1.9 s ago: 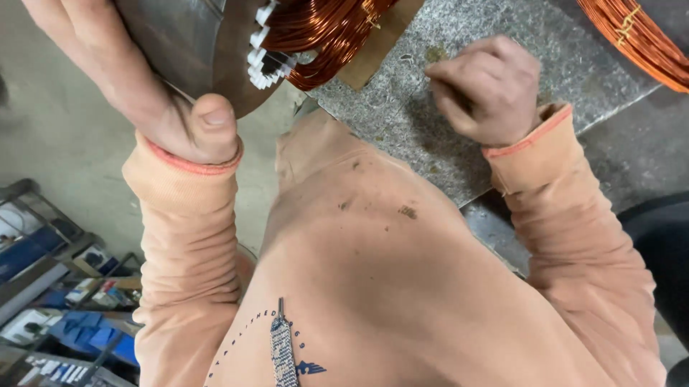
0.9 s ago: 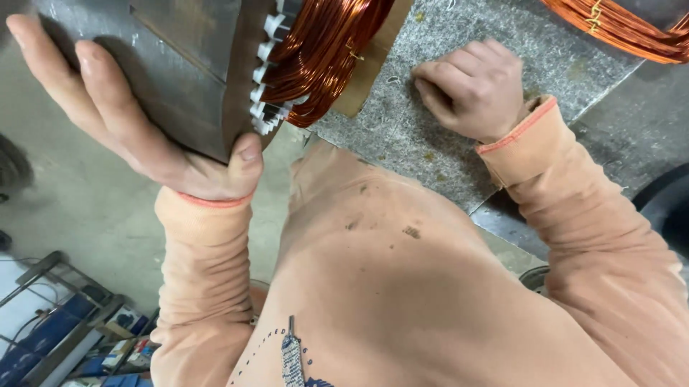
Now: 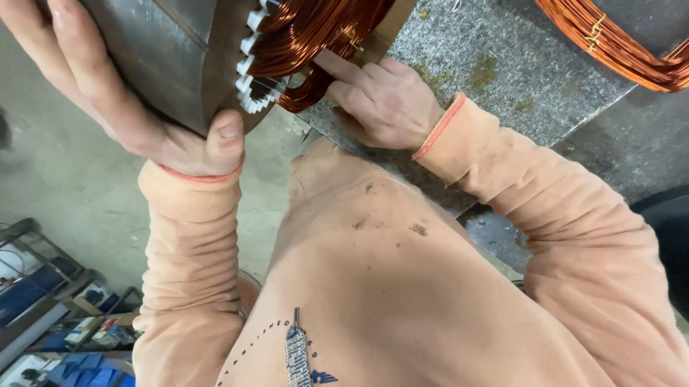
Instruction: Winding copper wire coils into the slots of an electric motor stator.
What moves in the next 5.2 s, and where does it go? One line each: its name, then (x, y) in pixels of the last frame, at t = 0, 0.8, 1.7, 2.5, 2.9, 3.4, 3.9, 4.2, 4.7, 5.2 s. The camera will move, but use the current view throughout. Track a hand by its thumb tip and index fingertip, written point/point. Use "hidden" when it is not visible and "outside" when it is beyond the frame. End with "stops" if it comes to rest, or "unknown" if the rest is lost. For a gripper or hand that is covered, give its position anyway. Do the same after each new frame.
steel motor stator with copper windings: (205, 43) (209, 71) (209, 71) (233, 85) (218, 82) (222, 81) (233, 73) (232, 55) (245, 54) (245, 58)
left hand: (238, 123)/(56, 13) (338, 140)/(320, 104) (349, 135)/(328, 125) (208, 169)/(117, 75) (201, 167)/(109, 71) (199, 157)/(110, 64) (204, 163)/(123, 60) (202, 161)/(116, 58) (234, 168)/(165, 91) (231, 178)/(167, 113)
right hand: (345, 108)/(337, 89) (345, 101)/(359, 99) (352, 113)/(363, 103) (348, 129)/(369, 92) (349, 123)/(379, 92) (349, 118)/(379, 83) (343, 112)/(376, 81) (336, 90)/(370, 68) (329, 69)/(366, 61) (330, 58)/(357, 44)

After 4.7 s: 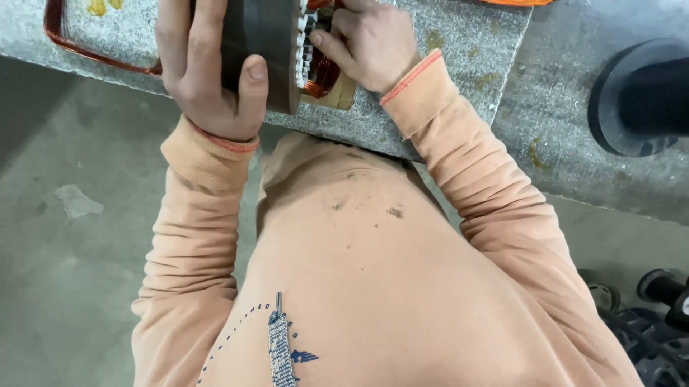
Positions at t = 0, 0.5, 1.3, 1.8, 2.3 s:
steel motor stator with copper windings: (258, 38) (259, 38) (236, 33) outside outside
left hand: (260, 60)/outside (258, 68)/outside (279, 86)/outside (279, 76)/outside (280, 68)/outside
right hand: (319, 40)/(345, 40) (319, 34)/(336, 27) (336, 35)/(345, 26) unknown

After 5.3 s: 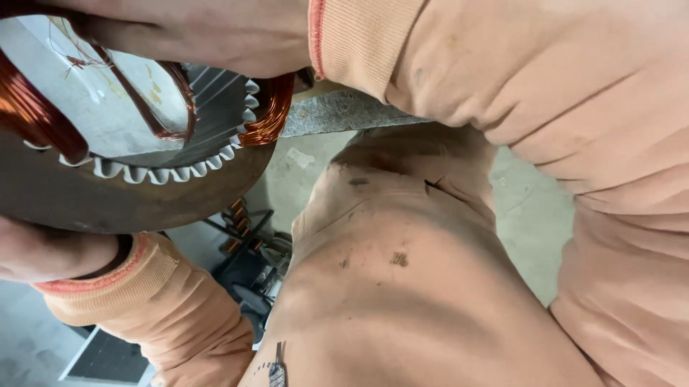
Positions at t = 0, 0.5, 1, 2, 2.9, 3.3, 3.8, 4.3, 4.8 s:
steel motor stator with copper windings: hidden hidden (129, 128) outside outside outside outside outside outside

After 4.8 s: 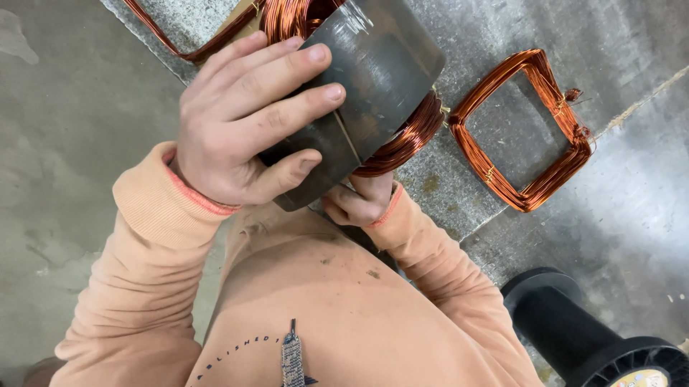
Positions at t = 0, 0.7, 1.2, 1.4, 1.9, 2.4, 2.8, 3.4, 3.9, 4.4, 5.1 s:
steel motor stator with copper windings: (353, 91) (332, 88) (325, 90) (328, 93) (318, 87) (311, 87) (307, 88) (307, 92) (297, 94) (287, 95) (285, 98)
left hand: (321, 150)/(334, 89) (297, 125)/(311, 62) (300, 108)/(302, 52) (294, 101)/(294, 49) (291, 100)/(282, 33) (285, 92)/(273, 36) (285, 87)/(268, 54) (281, 86)/(265, 57) (266, 79)/(249, 64) (252, 75)/(234, 60) (252, 79)/(236, 64)

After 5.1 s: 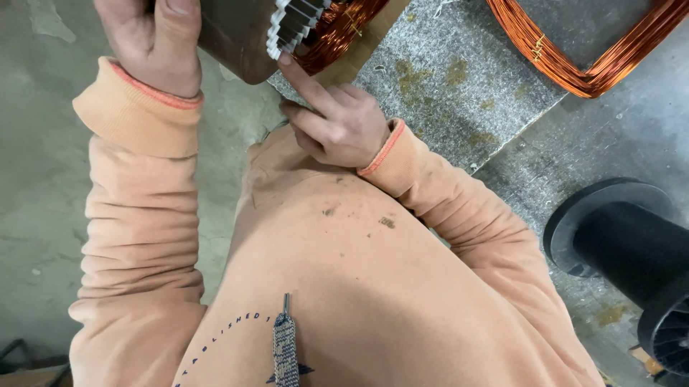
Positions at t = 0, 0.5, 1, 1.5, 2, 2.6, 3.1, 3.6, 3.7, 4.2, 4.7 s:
steel motor stator with copper windings: (242, 17) (241, 23) (234, 26) (238, 18) (235, 17) (233, 19) (238, 19) (234, 16) (236, 15) (233, 15) (228, 23)
left hand: outside (184, 3)/outside (174, 13)/outside (171, 12)/outside (179, 21)/outside (178, 17)/outside (185, 20)/outside (177, 18)/outside (186, 23)/outside (181, 21)/outside (169, 17)/outside
right hand: (310, 118)/(294, 108) (310, 111)/(305, 103) (327, 94)/(329, 94) (314, 113)/(341, 111) (317, 121)/(330, 111) (322, 113)/(332, 101) (316, 116)/(331, 107) (317, 118)/(332, 112) (317, 117)/(331, 113) (317, 112)/(333, 110) (320, 108)/(334, 105)

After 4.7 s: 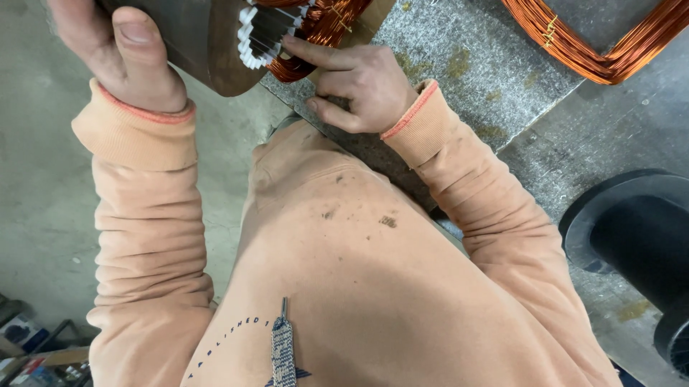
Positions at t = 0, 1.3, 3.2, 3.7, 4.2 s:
steel motor stator with copper windings: (207, 24) (206, 27) (227, 19) outside outside
right hand: (317, 101)/(332, 96) (319, 86)/(335, 86) outside (399, 8)/outside (338, 2)/outside

